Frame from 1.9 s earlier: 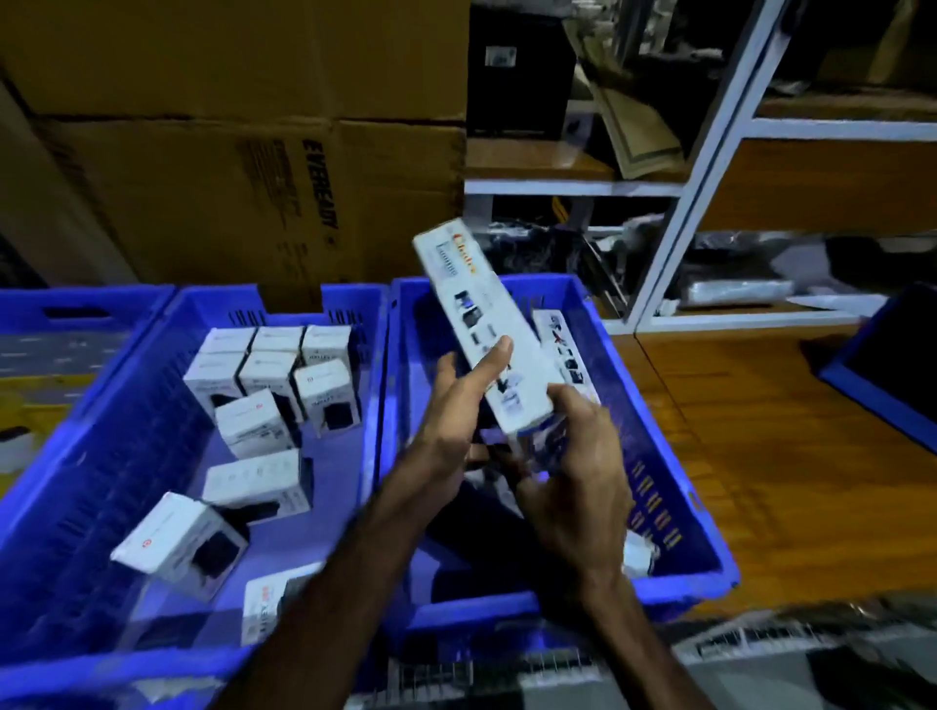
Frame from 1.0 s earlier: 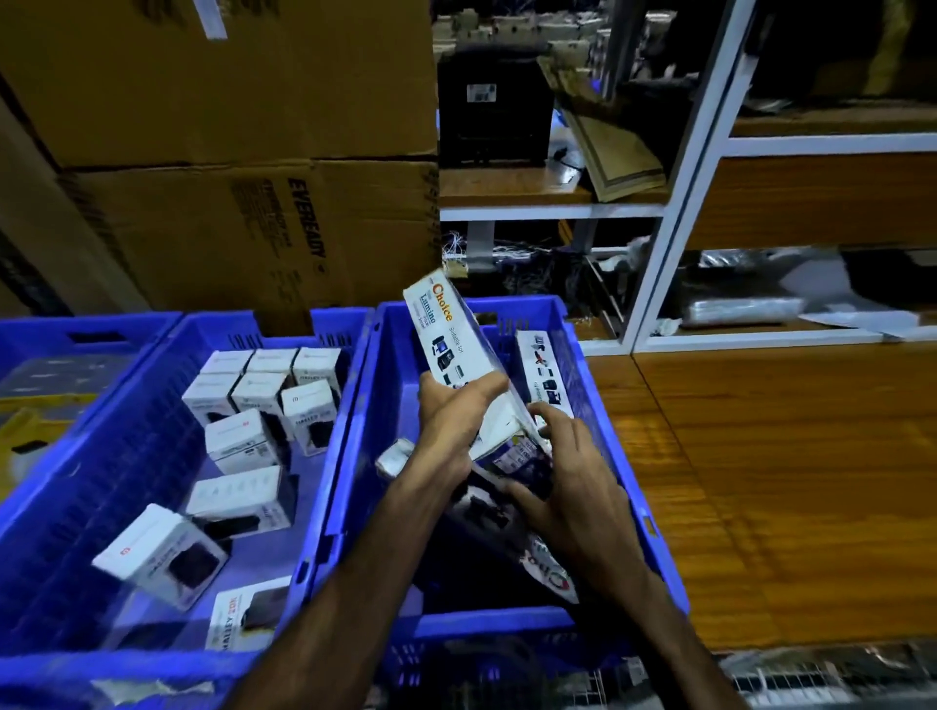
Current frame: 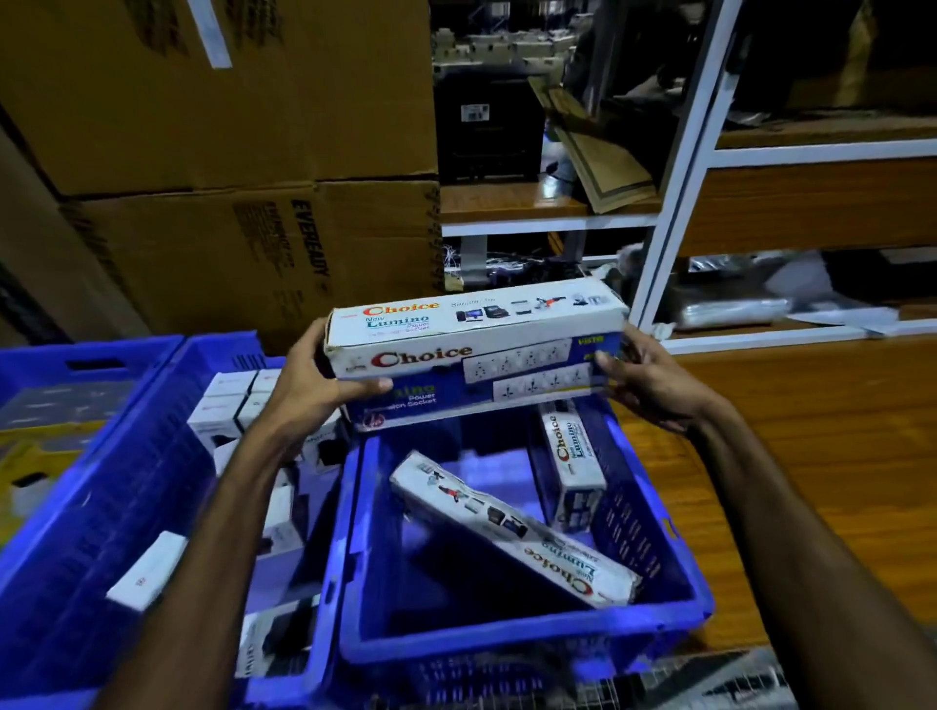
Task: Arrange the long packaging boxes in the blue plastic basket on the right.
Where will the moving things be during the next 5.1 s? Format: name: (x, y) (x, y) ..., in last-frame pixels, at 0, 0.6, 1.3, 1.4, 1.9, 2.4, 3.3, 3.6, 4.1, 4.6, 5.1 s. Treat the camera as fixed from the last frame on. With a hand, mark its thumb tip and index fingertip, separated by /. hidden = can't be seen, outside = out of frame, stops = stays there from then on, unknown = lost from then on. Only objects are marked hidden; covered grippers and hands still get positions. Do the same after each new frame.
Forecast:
long white and blue Choice box: (476, 351) (480, 355) (520, 370) (522, 372) (523, 387) (519, 414) (516, 421) stops
long white and blue Choice box: (512, 534) (512, 534) (512, 534) (512, 534) (512, 534) (512, 534) (545, 540) (547, 534) (501, 500) (497, 398) (458, 402)
left hand: (398, 393)/(364, 331) (511, 416)/(429, 401) (563, 438)/(495, 402) (567, 444)/(498, 404) (569, 477)/(506, 433) (533, 508)/(509, 394) (438, 525)/(452, 488) (439, 491)/(466, 466) (429, 462)/(455, 433) (474, 386)/(432, 334) (454, 389)/(475, 408)
right hand: (591, 363)/(579, 328) (520, 357)/(513, 335) (584, 409)/(592, 387) (586, 414)/(588, 395) (592, 419)/(587, 390) (593, 415)/(590, 388) (585, 414)/(587, 396) (585, 413)/(588, 398) (536, 580)/(522, 464) (510, 442)/(546, 382) (489, 409)/(488, 383)

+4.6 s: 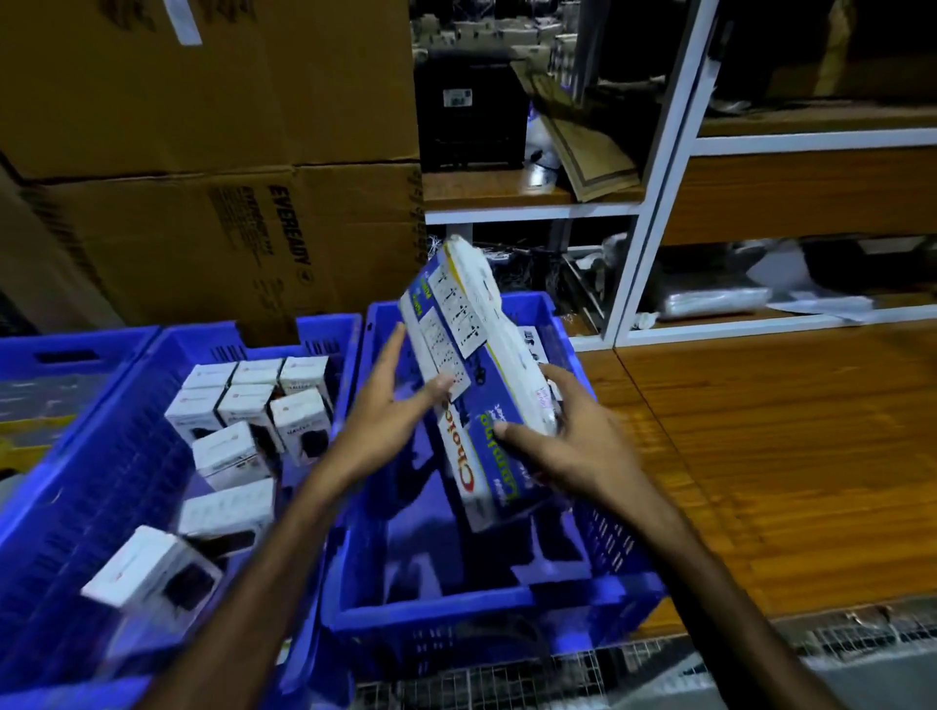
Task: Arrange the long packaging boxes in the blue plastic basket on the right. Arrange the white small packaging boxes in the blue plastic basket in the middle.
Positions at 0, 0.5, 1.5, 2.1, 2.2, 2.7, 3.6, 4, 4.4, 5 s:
long white and blue Choice box: (477, 384) (442, 388) (460, 408) (457, 415) (456, 416) (455, 422) (453, 411) stops
left hand: (457, 374)/(415, 322) (438, 378)/(459, 397) (455, 393)/(469, 408) (460, 379)/(472, 402) (457, 378)/(466, 397) (474, 390)/(440, 374) (109, 625)/(129, 578) (41, 587)/(78, 556) (130, 482)/(143, 468) (172, 413)/(184, 409)
right hand: (492, 429)/(529, 369) (471, 396)/(471, 371) (580, 420)/(589, 373) (578, 418)/(580, 374) (578, 419)/(580, 375) (565, 429)/(578, 376) (272, 555)/(260, 542) (194, 546)/(200, 532) (255, 440)/(256, 429) (232, 408)/(276, 399)

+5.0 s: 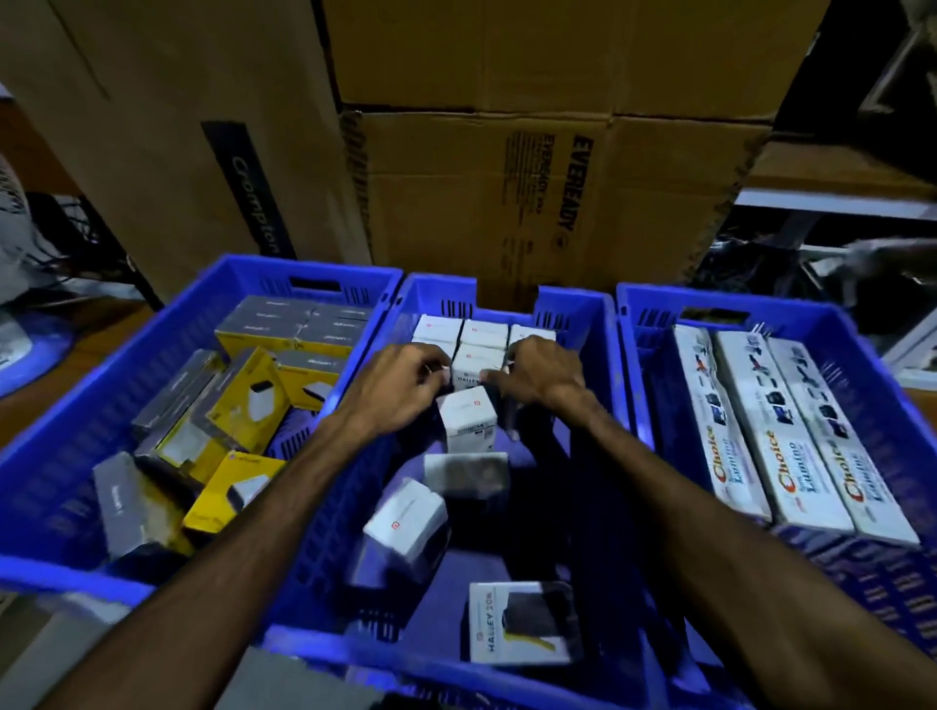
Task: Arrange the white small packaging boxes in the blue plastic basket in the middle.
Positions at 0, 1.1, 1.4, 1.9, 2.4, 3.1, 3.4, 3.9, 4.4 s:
small white Halley box: (515, 384) (532, 408) (529, 407) (539, 367) (525, 382) (536, 387) (533, 386) (524, 372) (524, 372)
small white Halley box: (468, 419) (468, 419) (468, 419) (468, 419) (468, 419) (468, 419) (468, 419) (459, 418) (486, 340)
left hand: (445, 371)/(449, 367) (438, 337)/(448, 339) (441, 342)/(452, 341) (459, 354)/(465, 343) (435, 334)/(445, 319) (403, 339)/(412, 323) (397, 348)/(412, 325) (405, 331)/(420, 321) (461, 333)/(453, 292)
right hand: (481, 373)/(513, 371) (539, 385)/(534, 384) (528, 385)/(529, 386) (539, 360)/(548, 351) (535, 389)/(538, 362) (539, 427)/(531, 390) (519, 435)/(539, 405) (472, 440)/(466, 385) (523, 306)/(515, 339)

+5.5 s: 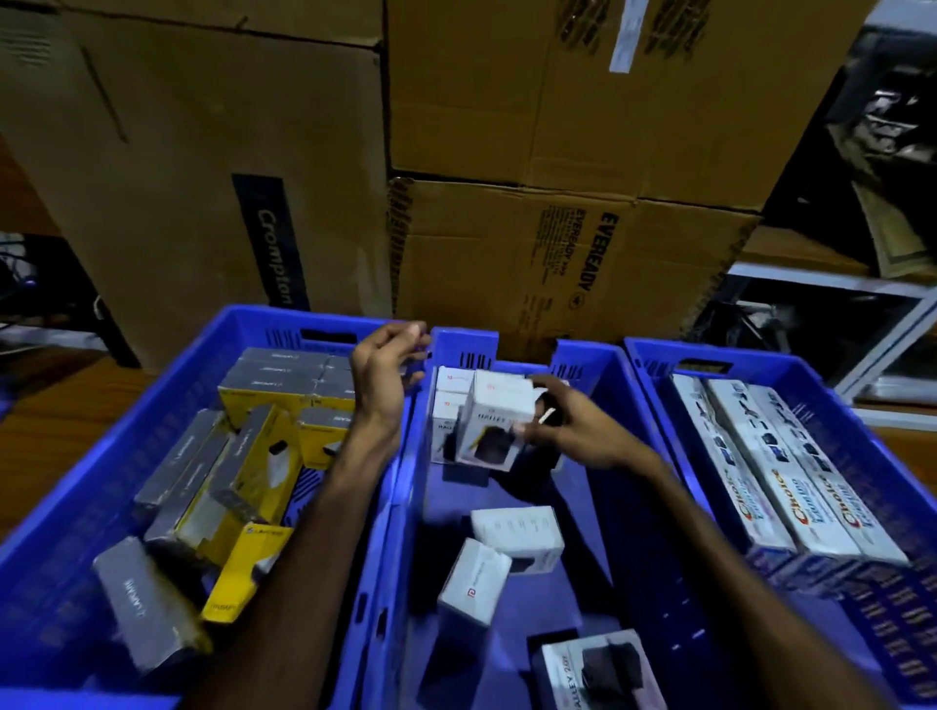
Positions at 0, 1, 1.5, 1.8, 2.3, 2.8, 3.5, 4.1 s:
small white Halley box: (495, 420) (456, 463) stops
small white Halley box: (518, 536) (506, 534) (531, 466) (574, 437) (563, 407) (516, 448) (506, 457) (506, 461)
left hand: (417, 330)/(427, 333) (472, 384)/(477, 376) (514, 407)/(511, 389) (548, 450)/(545, 437) (553, 458)/(548, 428) (474, 382)/(476, 378) (496, 408)/(502, 408) (494, 403)/(501, 402)
right hand: (516, 429)/(522, 390) (523, 538)/(510, 482) (558, 456)/(556, 436) (581, 384)/(581, 354) (587, 407)/(576, 394) (532, 474)/(540, 441) (512, 482)/(527, 471) (488, 664)/(477, 515)

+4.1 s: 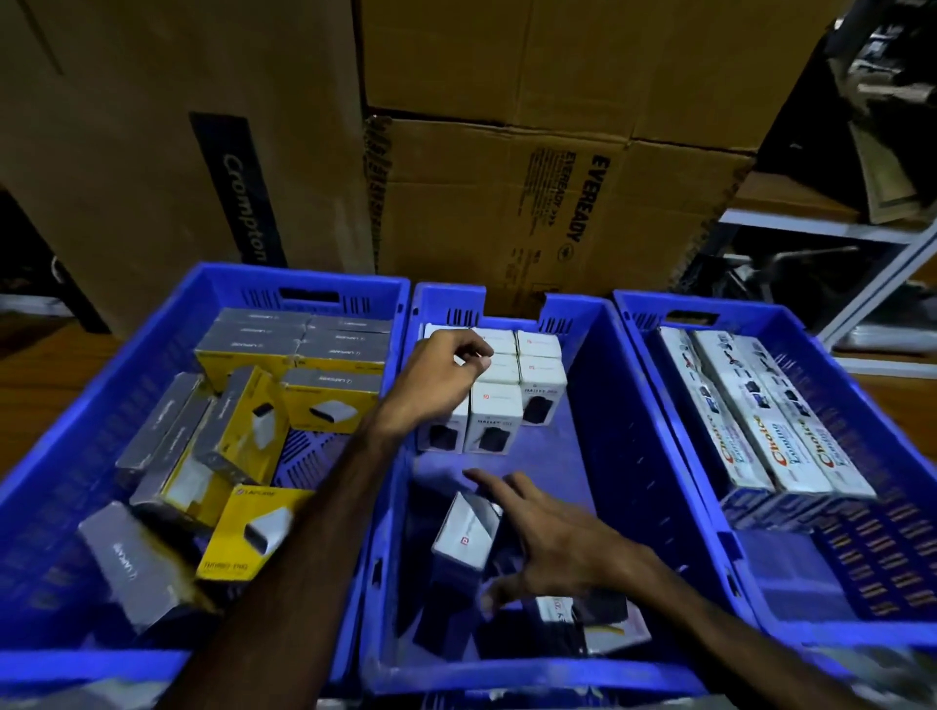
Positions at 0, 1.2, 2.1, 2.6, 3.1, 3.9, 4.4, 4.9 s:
small white Halley box: (466, 539) (561, 384) (542, 415) (548, 405) (546, 414) stops
small white Halley box: (593, 618) (593, 618) (593, 618) (593, 618) (594, 609) (613, 510) (582, 516) (545, 472)
left hand: (483, 357)/(491, 357) (543, 414)/(543, 361) (513, 380)/(502, 363) (553, 451)/(542, 446) (603, 639)/(607, 551) (607, 540)/(597, 464) (539, 553)/(568, 412) (514, 502)/(492, 419)
right hand: (483, 605)/(469, 467) (591, 368)/(589, 344) (557, 426)/(576, 399) (564, 430)/(579, 391) (708, 546)/(698, 517) (695, 522)/(687, 487) (615, 501)/(585, 466) (560, 499)/(551, 444)

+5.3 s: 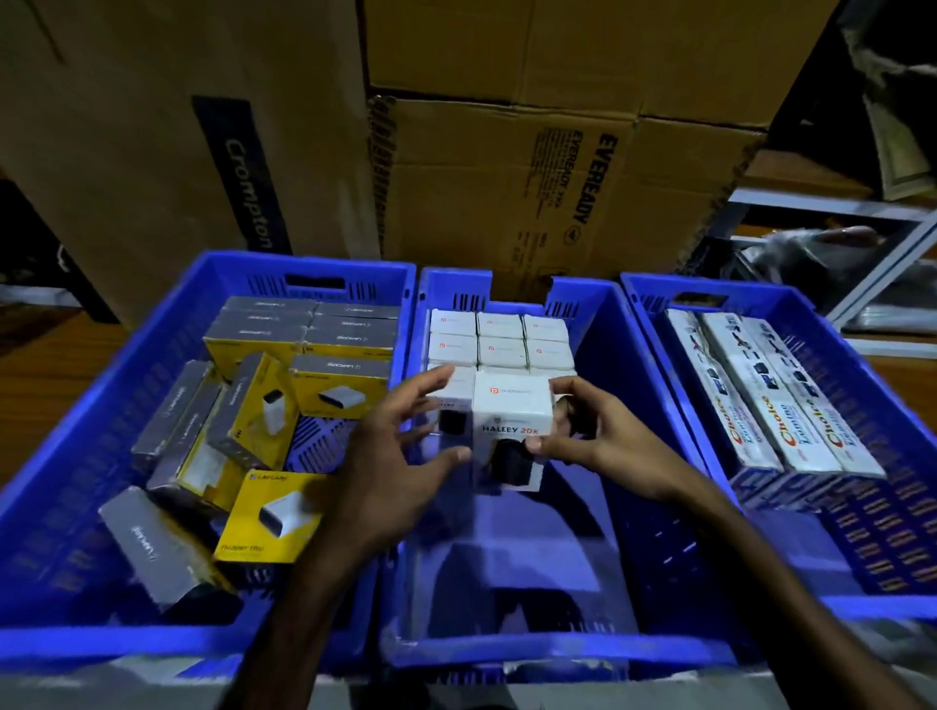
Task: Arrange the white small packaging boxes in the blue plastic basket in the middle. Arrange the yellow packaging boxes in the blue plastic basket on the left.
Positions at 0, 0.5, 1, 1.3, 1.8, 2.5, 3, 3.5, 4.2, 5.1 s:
small white Halley box: (511, 429) (443, 429) (446, 429) (446, 419) stops
yellow and grey Lapcare box: (255, 411) (255, 411) (255, 411) (255, 411) (255, 411) (254, 420) (252, 438) (258, 433) (256, 410) (248, 341)
left hand: (466, 453)/(454, 367) (386, 472)/(387, 436) (381, 483)/(382, 451) (358, 529)/(360, 501) (235, 536)/(239, 512) (255, 371)/(247, 370) (255, 392)/(264, 363) (262, 384)/(266, 367) (237, 370)/(242, 344) (187, 364)/(167, 314)
right hand: (528, 450)/(534, 405) (472, 450)/(480, 414) (463, 456)/(486, 463) (485, 487)/(509, 499) (384, 487)/(377, 480) (311, 383)/(327, 382) (313, 374)/(333, 355) (323, 351)/(340, 335) (302, 364)/(316, 353) (271, 380)/(262, 383)

